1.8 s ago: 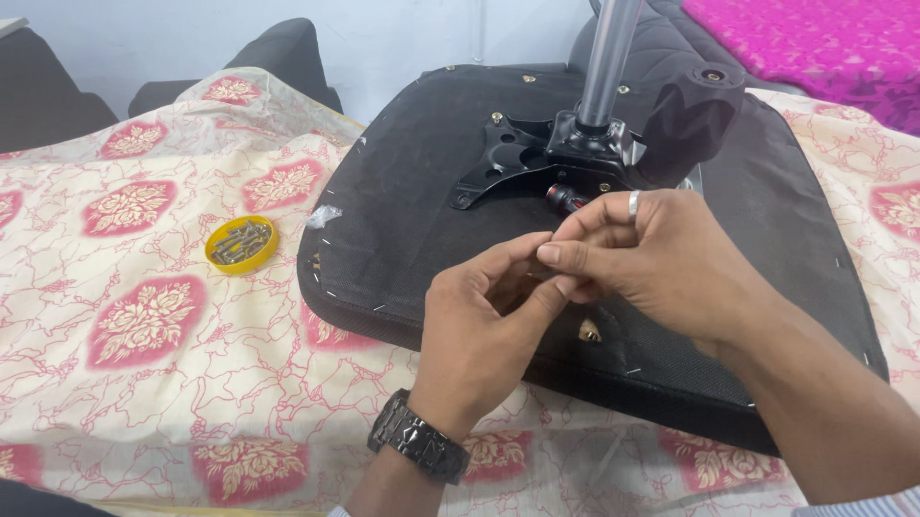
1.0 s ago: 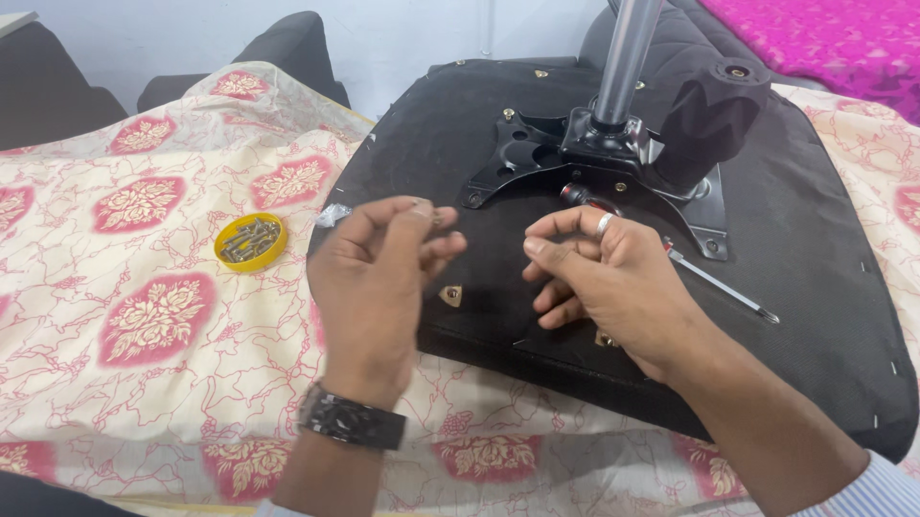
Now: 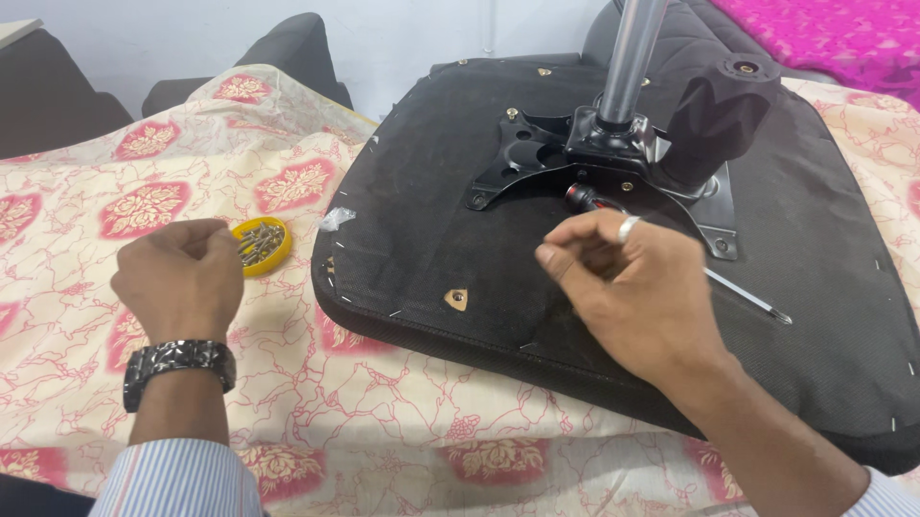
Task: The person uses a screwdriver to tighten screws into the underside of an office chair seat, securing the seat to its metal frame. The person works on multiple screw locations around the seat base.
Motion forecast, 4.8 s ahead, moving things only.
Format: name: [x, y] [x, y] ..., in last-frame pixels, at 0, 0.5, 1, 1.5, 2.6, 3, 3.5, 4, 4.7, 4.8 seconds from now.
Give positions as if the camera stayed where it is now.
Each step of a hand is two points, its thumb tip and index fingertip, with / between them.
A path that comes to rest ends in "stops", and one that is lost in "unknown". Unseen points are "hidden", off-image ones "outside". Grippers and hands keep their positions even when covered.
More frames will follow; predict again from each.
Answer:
red and black screwdriver: [712, 274] [612, 236] [417, 256] [178, 258] [184, 306] stops
black office chair seat with metal post: [609, 210] [609, 210] [609, 210] [609, 210] [609, 210] [602, 210] [601, 213] [601, 215] [632, 210] [641, 213]
shiny metal screw: [463, 62] [463, 62] [463, 62] [463, 62] [463, 62] [463, 62] [463, 62] [446, 67] [406, 83] [401, 84]
left hand: [217, 234]/[217, 230] [354, 203]/[352, 197] [398, 202]/[410, 214] [199, 270]/[166, 259] [303, 222]/[296, 259] [360, 211]/[334, 254] [373, 208]/[322, 250] [373, 205]/[324, 254] [339, 226]/[387, 271] [349, 230]/[390, 253]
right hand: [549, 255]/[553, 248] [592, 251]/[618, 238] [422, 271]/[428, 234] [490, 288]/[494, 262] [630, 34]/outside outside outside/[603, 15] outside outside outside

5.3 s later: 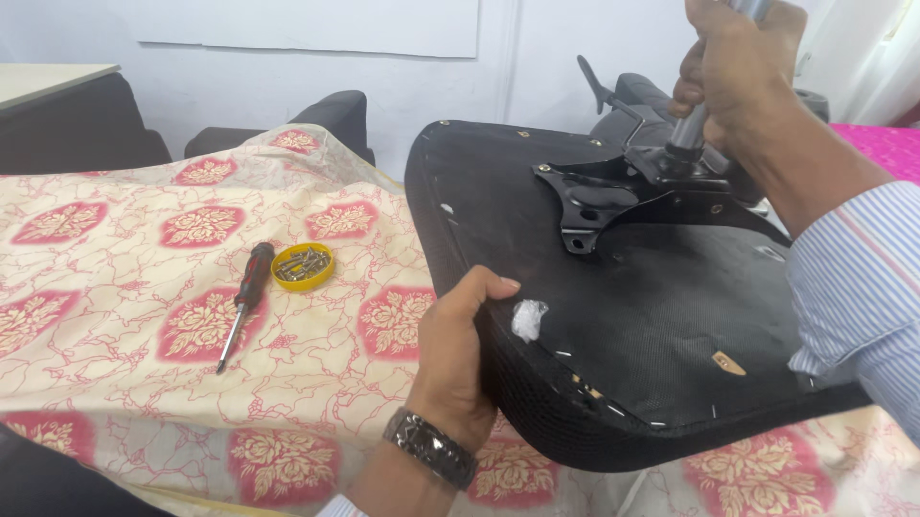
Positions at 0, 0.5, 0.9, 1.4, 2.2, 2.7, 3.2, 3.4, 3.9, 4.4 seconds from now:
black office chair seat with metal post: [668, 247] [638, 276] [649, 282] [650, 292] [650, 282] [656, 281] [644, 280] [650, 282] [639, 283] [646, 276]
shiny metal screw: [444, 122] [395, 201] [404, 218] [406, 226] [400, 231] [412, 229] hidden hidden hidden hidden
left hand: [504, 283]/[516, 292] [598, 381]/[596, 374] [641, 430]/[612, 460] [526, 277]/[529, 323] [506, 290]/[512, 324] [443, 262]/[442, 279] [447, 206]/[421, 226] [463, 202]/[428, 226] [497, 196]/[465, 214] [487, 203]/[444, 208]
right hand: outside/[722, 32] [667, 39]/[694, 65] [691, 47]/[717, 76] [686, 59]/[720, 92] [670, 42]/[712, 73] [788, 158]/[829, 152] [824, 336]/[845, 373] [827, 322]/[842, 349] [821, 310]/[841, 336] [841, 285]/[865, 305]

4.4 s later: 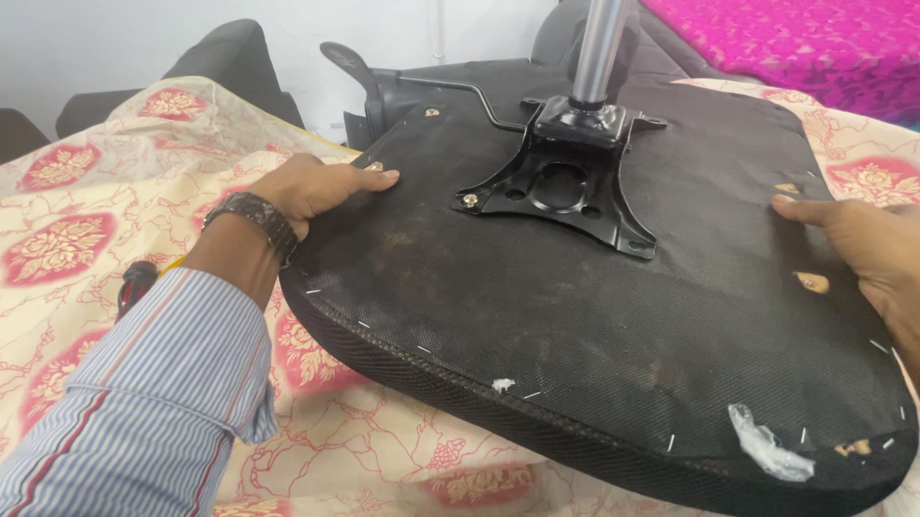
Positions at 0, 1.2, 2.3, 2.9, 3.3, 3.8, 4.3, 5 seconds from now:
red and black screwdriver: [135, 287] [135, 287] [135, 287] [135, 287] [111, 354] [56, 263] [419, 302] [494, 284]
black office chair seat with metal post: [582, 227] [594, 245] [604, 251] stops
shiny metal screw: hidden [425, 468] [503, 471] stops
left hand: [391, 177]/[350, 188] [422, 330]/[403, 358] [361, 324]/[374, 333] [241, 316]/[233, 327] [123, 372]/[88, 394] [71, 293]/[72, 301] [386, 358]/[387, 357] [490, 382]/[475, 378]
right hand: [781, 199]/[805, 214] [702, 122]/[701, 149] [652, 157]/[692, 147] [493, 306]/[506, 302] [475, 295]/[501, 295] [473, 293]/[496, 296] [473, 230]/[438, 226] [480, 214]/[484, 176]

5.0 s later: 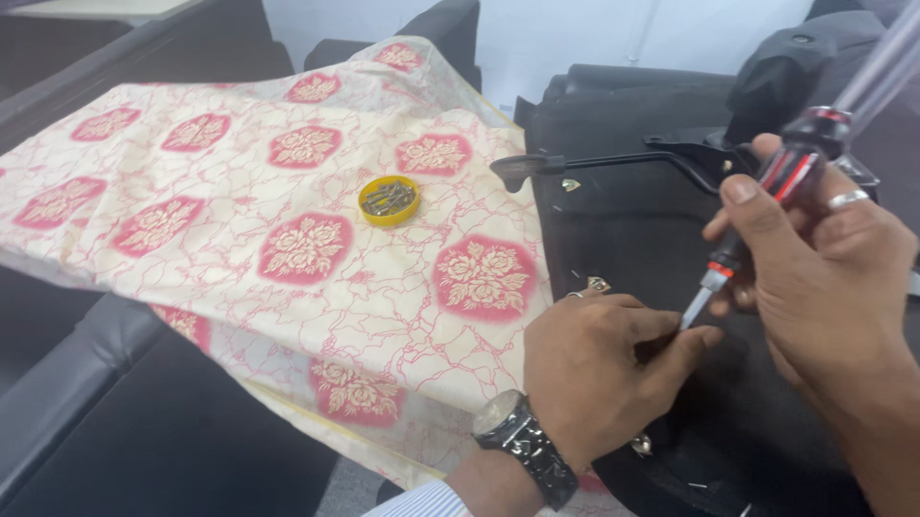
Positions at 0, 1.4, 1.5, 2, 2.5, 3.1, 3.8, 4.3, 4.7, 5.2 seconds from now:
red and black screwdriver: [733, 251] outside outside outside outside outside hidden hidden hidden hidden
shiny metal screw: [641, 445] [641, 445] [641, 445] [641, 445] hidden hidden hidden [666, 410] stops
left hand: [715, 331]/[686, 329] [707, 399]/[723, 392] [703, 404]/[719, 396] [701, 419]/[705, 403] [707, 447]/[672, 413] [700, 451]/[664, 420] [695, 441]/[658, 415] [675, 438]/[662, 410] [659, 430]/[661, 407] [661, 433]/[663, 409]
right hand: [741, 183]/[747, 151] [785, 305]/outside [774, 308]/outside [800, 252]/[898, 127] [791, 244]/[881, 130] [778, 231]/[847, 135] [770, 255]/[850, 153] [834, 253]/[889, 147] [858, 275]/[896, 157] outside

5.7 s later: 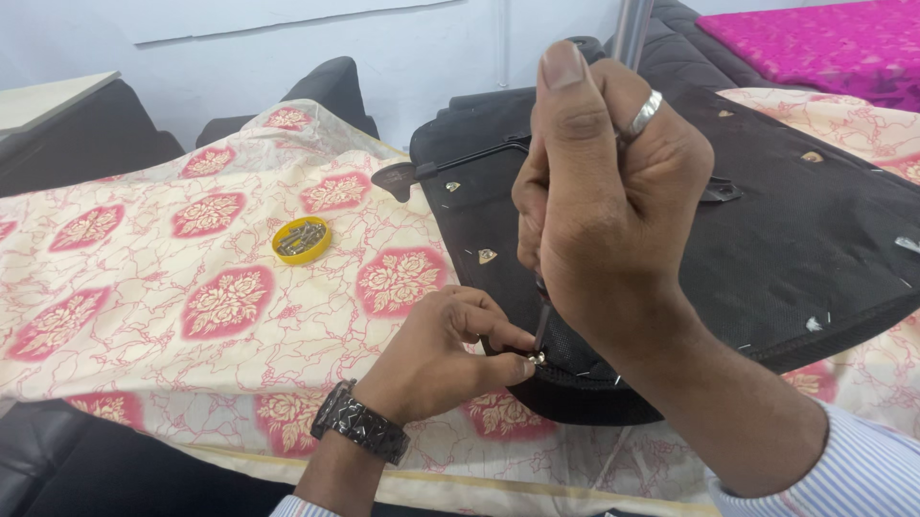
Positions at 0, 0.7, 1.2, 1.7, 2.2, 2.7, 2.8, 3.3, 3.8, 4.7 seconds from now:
red and black screwdriver: [545, 294] [538, 249] [542, 245] [511, 247] [528, 249] [543, 240] [532, 239] [512, 236] [533, 244] [539, 248]
left hand: [525, 372]/[531, 353] [520, 379]/[517, 361] [518, 373]/[519, 356] [520, 368]/[517, 352] [520, 362]/[530, 341] [532, 339]/[540, 324] [530, 340]/[543, 326] [534, 347]/[544, 332] [537, 359]/[545, 338] [534, 370]/[538, 349]
right hand: [571, 62]/[557, 176] [539, 106]/[521, 171] [556, 99]/[539, 173] [499, 103]/[477, 170] [493, 114]/[523, 182] [540, 57]/[520, 135] [518, 66]/[523, 152] [457, 89]/[454, 127] [477, 212]/[482, 95] [516, 219]/[525, 110]

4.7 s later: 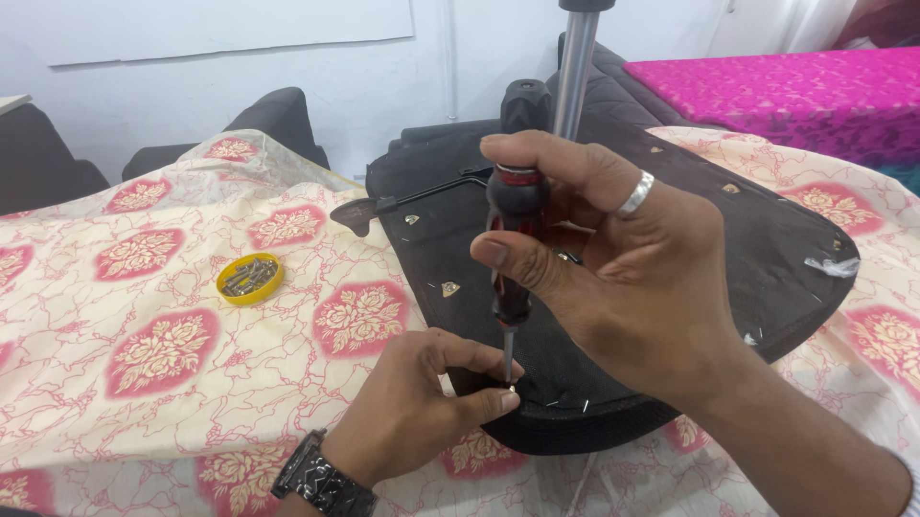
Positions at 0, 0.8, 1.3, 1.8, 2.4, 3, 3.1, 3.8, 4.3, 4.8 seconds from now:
red and black screwdriver: [512, 280] [520, 269] [522, 280] [526, 273] [529, 273] [525, 278] [525, 277] [530, 271] [520, 279] [529, 279]
right hand: [491, 256]/[498, 155] [509, 240]/[511, 141] [493, 259]/[516, 157] [533, 250]/[541, 155] [548, 240]/[550, 154] [539, 247]/[537, 154] [540, 247]/[541, 157] [538, 241]/[545, 146] [542, 257]/[543, 160] [541, 235]/[552, 145]

